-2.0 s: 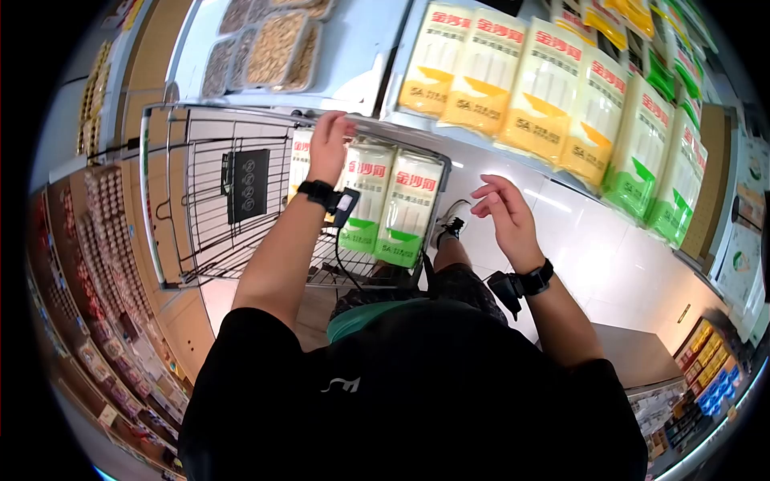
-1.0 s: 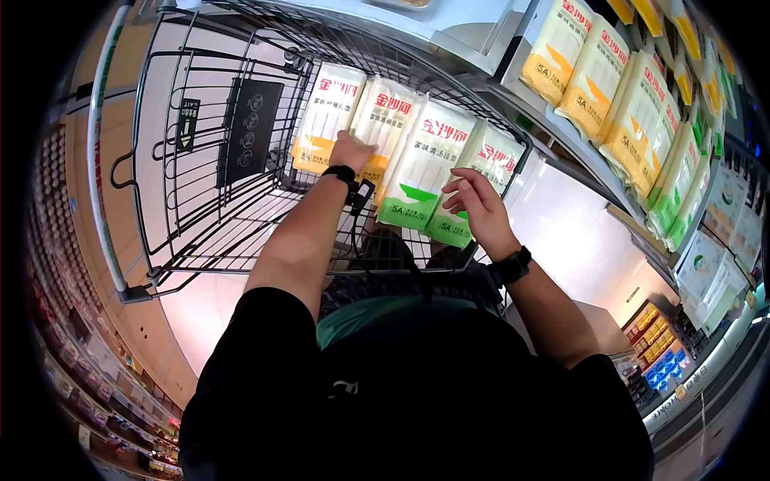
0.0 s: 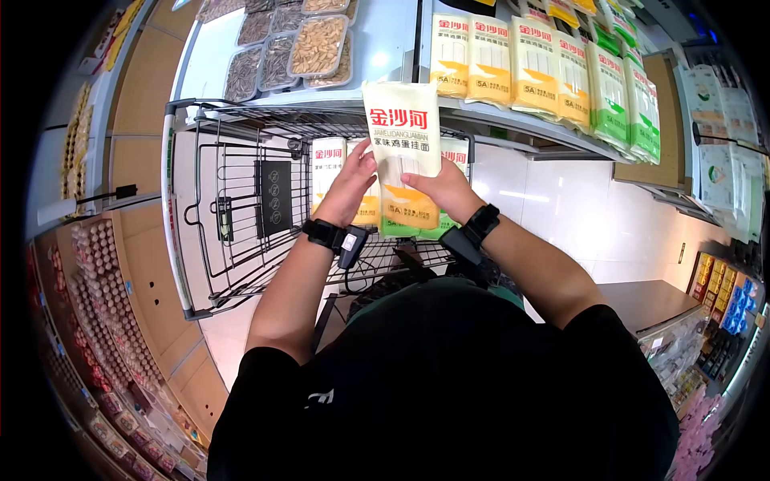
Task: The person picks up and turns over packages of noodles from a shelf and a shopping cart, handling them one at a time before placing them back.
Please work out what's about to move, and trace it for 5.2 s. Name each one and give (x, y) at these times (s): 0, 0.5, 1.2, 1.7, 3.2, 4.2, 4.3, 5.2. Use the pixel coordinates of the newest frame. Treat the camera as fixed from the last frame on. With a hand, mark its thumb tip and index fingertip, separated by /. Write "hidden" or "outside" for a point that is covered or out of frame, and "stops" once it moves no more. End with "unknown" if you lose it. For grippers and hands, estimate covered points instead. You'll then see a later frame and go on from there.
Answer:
yellow and white noodle package: (405, 154) (385, 129) (446, 57) (453, 52) stops
green and white noodle package: (397, 227) (397, 227) (397, 227) (397, 227) (394, 183) (651, 174) (645, 158) (607, 93)
left hand: (372, 155)/(369, 140) (385, 171)/(397, 133) (440, 58)/(426, 42) (445, 53)/(432, 43) (397, 196)/(391, 184) (662, 170)/(653, 172) (651, 148)/(649, 162) (613, 86)/(601, 65)
right hand: (406, 174)/(403, 156) (409, 181)/(405, 138) (498, 109)/(494, 96) (510, 126)/(503, 108) (488, 200)/(487, 192) (669, 221)/(676, 195) (661, 212)/(676, 182) (653, 103)/(661, 96)

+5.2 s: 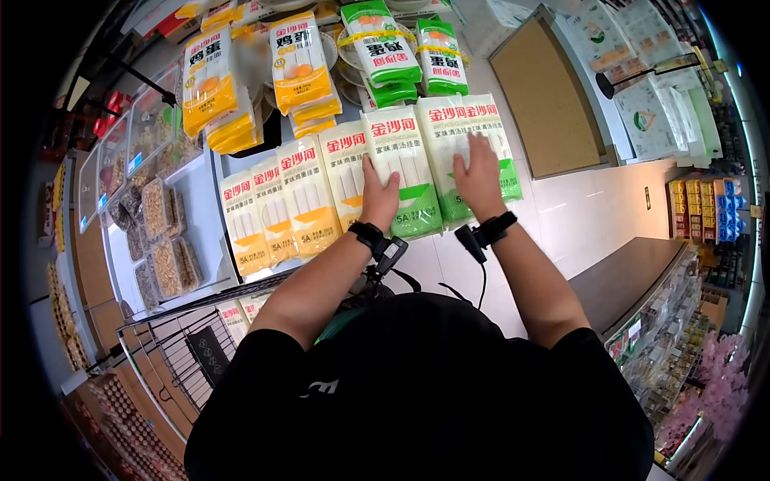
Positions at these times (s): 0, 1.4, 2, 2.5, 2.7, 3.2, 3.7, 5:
yellow and white noodle package: (273, 327) (273, 327) (273, 327) (274, 329) (270, 335) (308, 396) (492, 381) (351, 180)
left hand: (393, 170)/(371, 151) (292, 381)/(304, 366) (260, 338)/(272, 335) (280, 333)/(277, 331) (277, 340)/(275, 338) (309, 399)/(299, 379) (485, 392)/(461, 353) (345, 170)/(338, 168)
right hand: (457, 154)/(472, 131) (370, 332)/(361, 311) (282, 332)/(286, 321) (290, 342)/(296, 334) (291, 341)/(296, 329) (326, 389)/(313, 370) (493, 383)/(491, 354) (412, 216)/(415, 184)

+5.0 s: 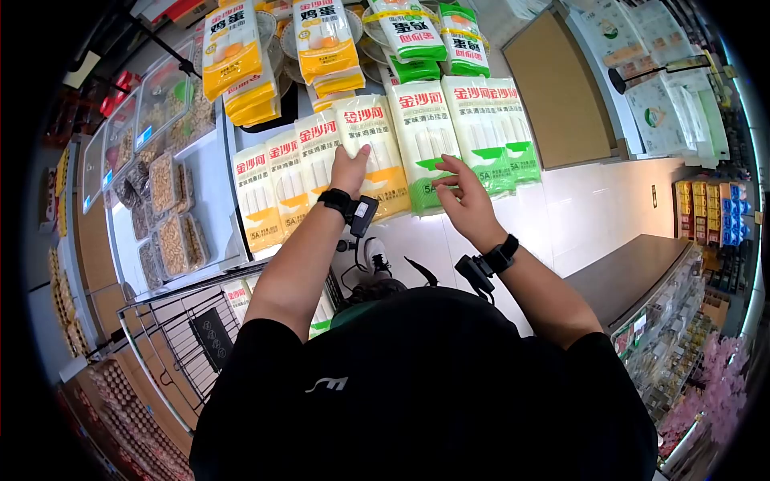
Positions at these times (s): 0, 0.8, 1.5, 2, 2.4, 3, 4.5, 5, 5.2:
green and white noodle package: (321, 315) (321, 315) (321, 315) (305, 316) (307, 313) (376, 370) (557, 164) (524, 137) (521, 137)
left hand: (368, 143)/(359, 142) (383, 265)/(379, 252) (284, 345)/(293, 336) (317, 319)/(311, 311) (317, 312)/(312, 308) (367, 359)/(353, 343) (505, 190)/(497, 180) (369, 230)/(372, 226) (353, 264)/(355, 259)
right hand: (441, 187)/(444, 155) (490, 251)/(484, 230) (346, 313)/(344, 304) (326, 310)/(331, 305) (331, 319)/(335, 312) (425, 318)/(410, 303) (557, 160)/(559, 147) (525, 128)/(526, 121) (523, 127)/(527, 123)

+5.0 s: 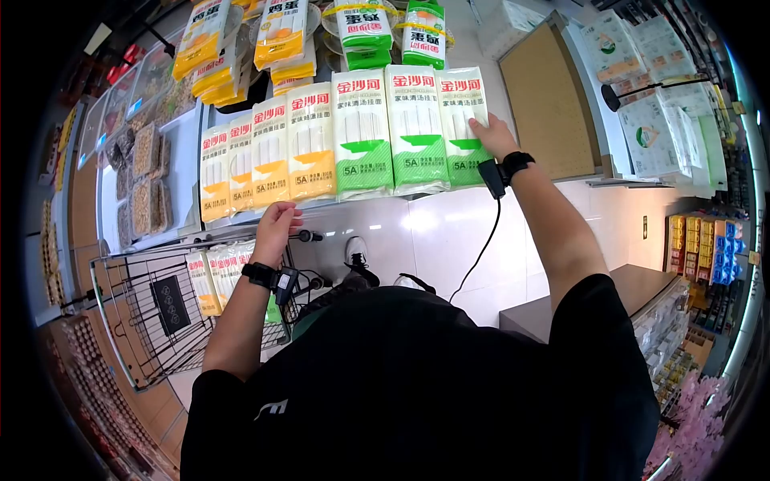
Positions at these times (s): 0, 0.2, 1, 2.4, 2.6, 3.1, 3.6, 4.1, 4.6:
yellow and white noodle package: (226, 272) (226, 272) (226, 272) (208, 308) (211, 327) (357, 359) (345, 295) (206, 197) (235, 160)
left hand: (290, 206)/(295, 204) (275, 238)/(279, 235) (230, 354)/(233, 351) (218, 321)/(216, 315) (221, 346)/(218, 330) (354, 382)/(340, 346) (334, 297)/(330, 264) (208, 187)/(212, 181) (236, 154)/(229, 159)
right hand: (470, 118)/(478, 113) (469, 118)/(482, 118) (441, 243)/(428, 250) (275, 300)/(277, 294) (260, 331)/(253, 305) (375, 372)/(368, 341) (361, 314)/(360, 284) (230, 219)/(234, 189) (255, 170)/(260, 155)

